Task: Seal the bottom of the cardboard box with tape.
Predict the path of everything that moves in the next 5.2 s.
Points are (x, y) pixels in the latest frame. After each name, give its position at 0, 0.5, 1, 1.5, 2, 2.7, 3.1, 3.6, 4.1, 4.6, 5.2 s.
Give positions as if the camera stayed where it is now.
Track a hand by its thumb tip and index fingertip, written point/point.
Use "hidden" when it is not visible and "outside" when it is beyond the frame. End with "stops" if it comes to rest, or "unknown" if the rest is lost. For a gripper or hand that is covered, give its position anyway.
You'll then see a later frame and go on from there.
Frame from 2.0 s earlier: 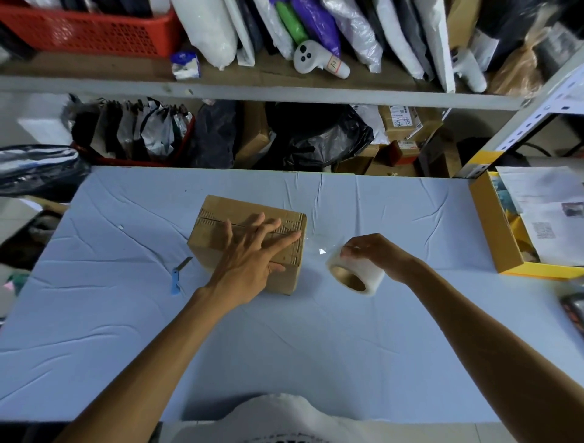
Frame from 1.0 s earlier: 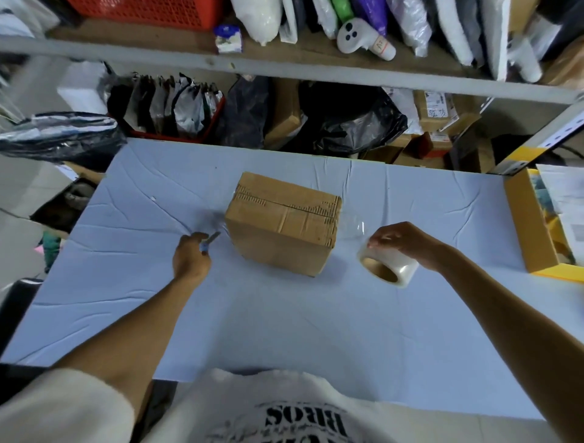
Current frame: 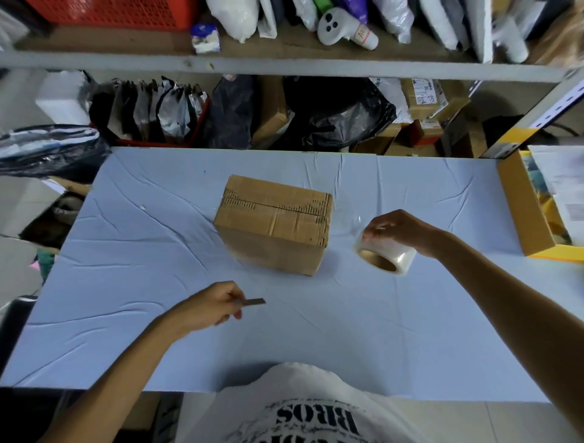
roll of clear tape: (385, 252) (392, 255) (389, 256) (397, 252) (402, 260) (402, 248) (404, 245) (400, 242) (421, 228) (396, 256) (389, 275)
small blue-handled knife: (243, 303) (332, 214) (335, 222) (344, 224) (340, 229) (348, 222) (353, 210) (349, 224) (349, 234) (353, 217) (350, 218)
left hand: (242, 302)/(243, 306) (334, 206)/(328, 215) (337, 216)/(329, 226) (343, 224)/(340, 231) (339, 230)/(335, 234) (346, 224)/(343, 226) (347, 212)/(346, 218) (346, 229)/(347, 232) (351, 234)/(343, 239) (350, 217)/(345, 220) (348, 218)/(340, 221)
right hand: (362, 234)/(363, 238) (362, 225)/(375, 242) (363, 228)/(372, 244) (365, 226)/(378, 243) (367, 238)/(379, 249) (363, 229)/(373, 242) (365, 226)/(373, 237) (359, 220)/(370, 234) (384, 202)/(394, 218) (384, 231)/(380, 237) (369, 258)/(367, 259)

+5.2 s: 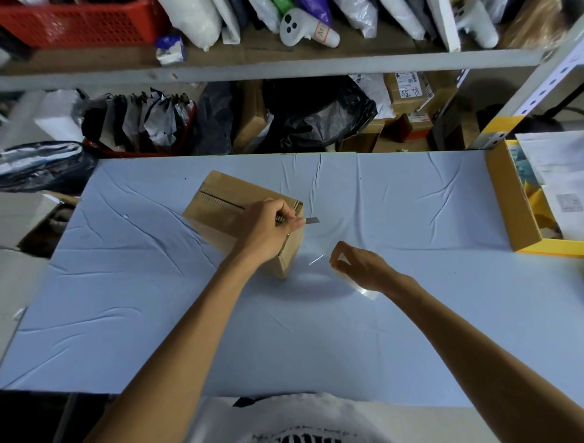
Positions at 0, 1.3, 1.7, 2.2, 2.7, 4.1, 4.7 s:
roll of clear tape: (356, 277) (359, 275) (354, 267) (338, 244) (335, 255) stops
small blue-handled knife: (297, 220) (297, 223) (297, 222) (287, 223) (284, 237) (251, 289) (251, 289)
left hand: (303, 220)/(292, 223) (302, 223)/(292, 225) (302, 221)/(292, 223) (291, 221)/(280, 229) (290, 239)/(281, 238) (292, 292)/(293, 289) (300, 224)/(296, 197)
right hand: (335, 260)/(335, 261) (337, 260)/(338, 256) (333, 259)/(327, 242) (326, 257)/(331, 232) (325, 275)/(330, 242) (304, 220)/(303, 224) (303, 227)/(303, 226)

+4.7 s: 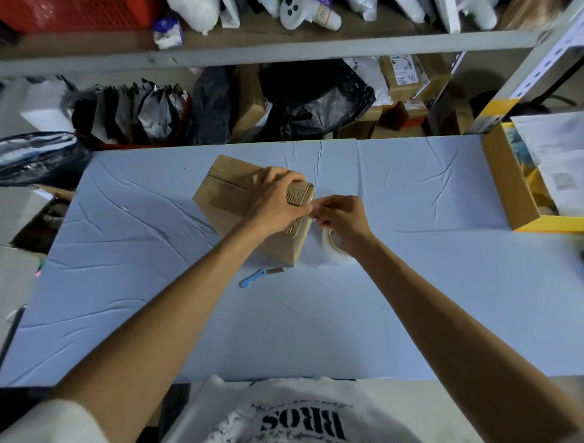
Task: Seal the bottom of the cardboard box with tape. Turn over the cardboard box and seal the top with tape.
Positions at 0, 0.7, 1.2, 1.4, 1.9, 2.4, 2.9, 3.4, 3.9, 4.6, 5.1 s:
brown cardboard box: (255, 207) (249, 209) (248, 209) (241, 217) (239, 215) (244, 213) (229, 213) stops
roll of clear tape: (341, 244) (341, 244) (341, 244) (341, 244) (344, 237) (344, 225) (323, 198) (331, 177) (321, 180) (319, 178) (317, 202)
left hand: (310, 206)/(305, 179) (308, 206)/(297, 182) (281, 251)/(296, 177) (287, 241)/(285, 176) (279, 247)/(286, 180) (283, 244)/(284, 179) (285, 239)/(262, 172) (317, 161)/(314, 152) (295, 167)/(294, 164) (285, 143)/(283, 140) (275, 146)/(274, 145)
right hand: (312, 208)/(312, 209) (303, 187)/(308, 195) (303, 197)/(300, 191) (329, 206)/(329, 201) (351, 258)/(339, 242) (339, 239)/(334, 221) (320, 209)/(327, 206) (328, 179)/(337, 188) (306, 177)/(320, 185) (312, 171)/(328, 191) (307, 188)/(331, 212)

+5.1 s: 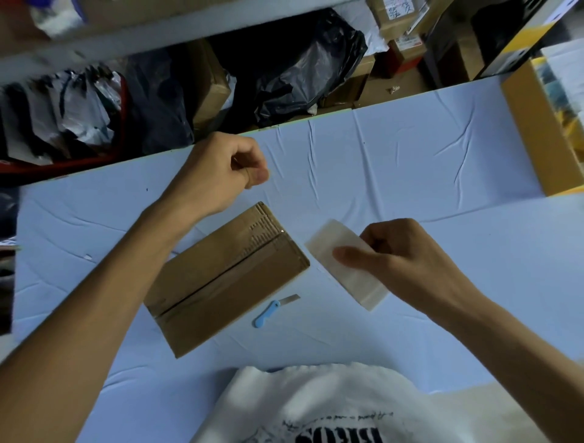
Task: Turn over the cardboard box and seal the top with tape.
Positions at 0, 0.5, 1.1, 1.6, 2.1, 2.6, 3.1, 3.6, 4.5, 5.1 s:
brown cardboard box: (225, 279) (225, 279) (225, 279) (225, 279) (225, 279) (229, 283) (227, 283) (224, 282) (221, 288) (216, 251)
roll of clear tape: (351, 264) (368, 320) (353, 316) (346, 305) (351, 308) (349, 307) (348, 307) (344, 308) (348, 313) (331, 272)
left hand: (267, 172)/(266, 174) (258, 176)/(258, 176) (255, 188)/(255, 187) (263, 195)/(262, 167) (267, 205)/(268, 201) (265, 207)/(276, 211) (267, 214)/(274, 209) (258, 211)/(274, 197) (295, 312)/(309, 260) (280, 249)/(293, 209)
right hand: (333, 246)/(369, 270) (330, 259)/(383, 282) (318, 261)/(370, 280) (313, 258)/(365, 273) (313, 262)/(366, 276) (311, 260)/(365, 279) (312, 259)/(363, 278) (308, 261)/(359, 279) (310, 262)/(360, 281) (316, 235)/(332, 236)

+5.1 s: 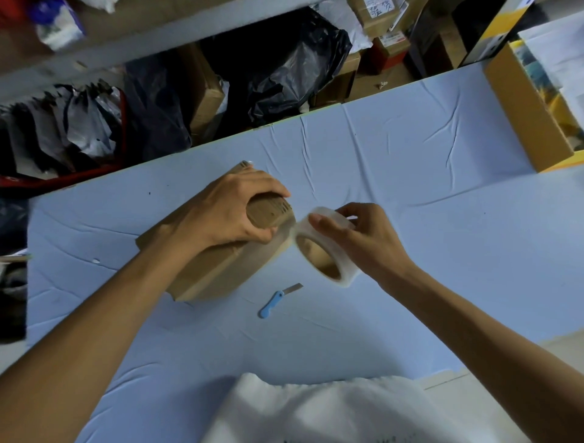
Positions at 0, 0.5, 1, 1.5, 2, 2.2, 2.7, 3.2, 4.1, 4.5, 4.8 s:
roll of clear tape: (327, 246) (349, 255) (364, 271) (370, 275) (371, 279) (379, 279) (380, 291) (375, 290) (376, 303) stops
left hand: (278, 231)/(288, 193) (276, 222)/(283, 189) (278, 218)/(290, 191) (292, 195)/(294, 193) (297, 194)/(297, 191) (296, 222)/(297, 193) (288, 217)/(292, 193) (292, 216)/(297, 186) (302, 277)/(305, 263) (283, 299)/(272, 294) (280, 300)/(282, 300)
right hand: (311, 214)/(328, 218) (331, 241)/(332, 219) (340, 245)/(337, 246) (336, 250)/(342, 255) (335, 249)/(341, 256) (336, 244)/(346, 254) (343, 276)/(344, 270) (345, 264)/(345, 270) (342, 279)/(342, 281) stops

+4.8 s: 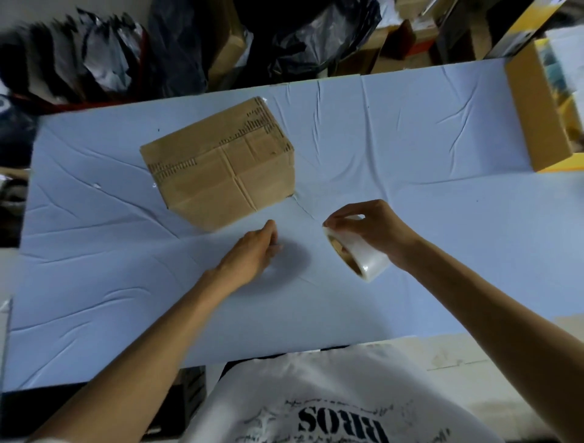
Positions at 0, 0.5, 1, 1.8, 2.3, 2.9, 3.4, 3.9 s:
small blue-handled knife: (273, 247) (273, 159) (276, 162) (268, 172) (283, 166) (281, 178) (281, 182) (279, 186)
left hand: (268, 246)/(270, 245) (298, 150)/(283, 152) (305, 152)/(297, 156) (297, 164)/(279, 172) (306, 158)/(287, 164) (301, 171)/(286, 176) (293, 178)/(283, 179) (290, 183)/(280, 182)
right hand: (329, 222)/(329, 226) (323, 225)/(323, 227) (325, 219)/(324, 222) (323, 221)/(320, 222) (319, 221)/(316, 224) (325, 200)/(319, 219) (330, 203)/(326, 220) (334, 200)/(330, 214)

